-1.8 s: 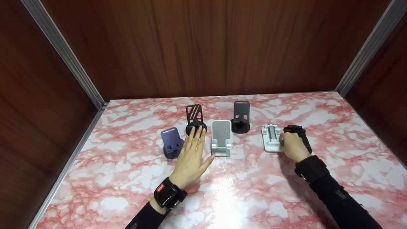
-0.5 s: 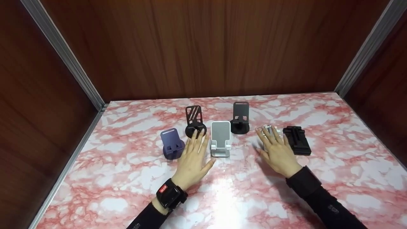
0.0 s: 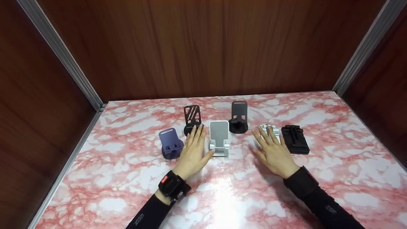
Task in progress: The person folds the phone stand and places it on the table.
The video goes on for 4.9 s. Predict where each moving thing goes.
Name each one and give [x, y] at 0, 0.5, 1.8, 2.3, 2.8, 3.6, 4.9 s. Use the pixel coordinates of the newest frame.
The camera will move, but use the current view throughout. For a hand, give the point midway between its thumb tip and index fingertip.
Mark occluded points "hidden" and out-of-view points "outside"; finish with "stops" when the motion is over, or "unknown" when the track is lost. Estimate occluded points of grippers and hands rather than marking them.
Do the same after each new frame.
white folding phone stand with gray pad: [219, 138] [219, 138] [219, 138] [219, 139] [222, 139] [231, 142] [231, 145]
left hand: [212, 136] [211, 126] [216, 132] [215, 135] [217, 134] [227, 137] [226, 136]
right hand: [256, 138] [254, 137] [251, 139] [251, 140] [248, 141] [240, 152] [239, 155]

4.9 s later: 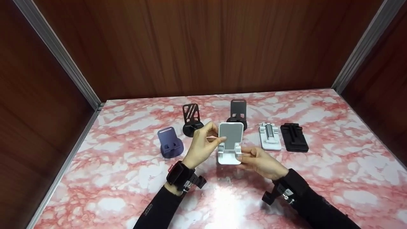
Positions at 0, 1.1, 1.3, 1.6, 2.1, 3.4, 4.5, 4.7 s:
white folding phone stand with gray pad: [230, 143] [229, 146] [230, 147] [232, 145] [233, 145] [237, 138] stops
left hand: [226, 134] [224, 134] [224, 135] [225, 137] [226, 140] [234, 136] [233, 143] [232, 144]
right hand: [238, 153] [238, 153] [241, 147] [246, 142] [244, 146] [249, 142] [246, 145] [245, 145]

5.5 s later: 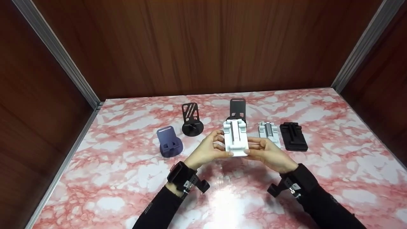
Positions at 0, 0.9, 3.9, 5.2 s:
white folding phone stand with gray pad: [236, 137] [252, 135] [320, 138] [320, 138]
right hand: [246, 144] [264, 141] unknown

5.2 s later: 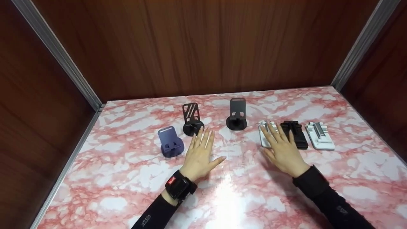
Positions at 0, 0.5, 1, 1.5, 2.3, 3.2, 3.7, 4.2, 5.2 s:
dark gray phone stand with round base: [237, 114] [237, 114] [237, 114] [237, 114] [238, 116] [236, 120] [240, 126] [240, 132] [233, 142]
left hand: [222, 142] [227, 123] [231, 113] [232, 108] [237, 113] [234, 115] [238, 123] [238, 130] [229, 137]
right hand: [264, 136] [261, 137] [260, 137] [259, 138] [259, 138] [259, 139] [258, 138] [253, 131] [239, 140]

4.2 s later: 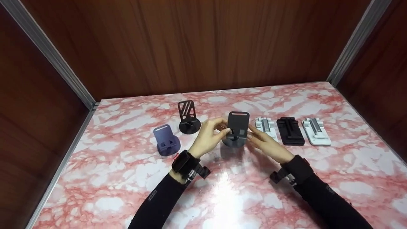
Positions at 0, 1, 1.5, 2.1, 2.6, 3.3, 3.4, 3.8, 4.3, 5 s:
dark gray phone stand with round base: [237, 129] [229, 140] [226, 141] [225, 141] [225, 141] [226, 143] stops
left hand: [234, 127] [225, 135] [221, 137] [219, 138] [219, 139] [220, 142] [219, 142] [220, 144] [222, 145] [223, 139]
right hand: [250, 128] [236, 137] [237, 141] [236, 143] [237, 142] [240, 137] [240, 137] [242, 135] [242, 134] [244, 132]

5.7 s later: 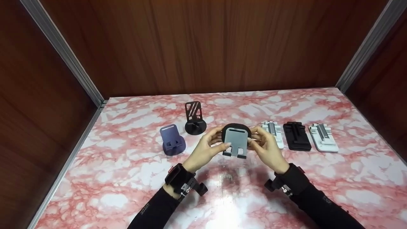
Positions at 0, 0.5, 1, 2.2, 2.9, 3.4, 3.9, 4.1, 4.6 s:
dark gray phone stand with round base: [236, 141] [235, 142] [235, 141] [235, 145] [234, 147] [235, 144] [241, 133] [242, 130] [242, 135]
left hand: [232, 134] [232, 135] [231, 136] [231, 142] [230, 144] [232, 139] [224, 132] [220, 132] [215, 136]
right hand: [250, 136] [248, 138] [245, 134] [244, 138] [243, 140] [245, 137] [250, 128] stops

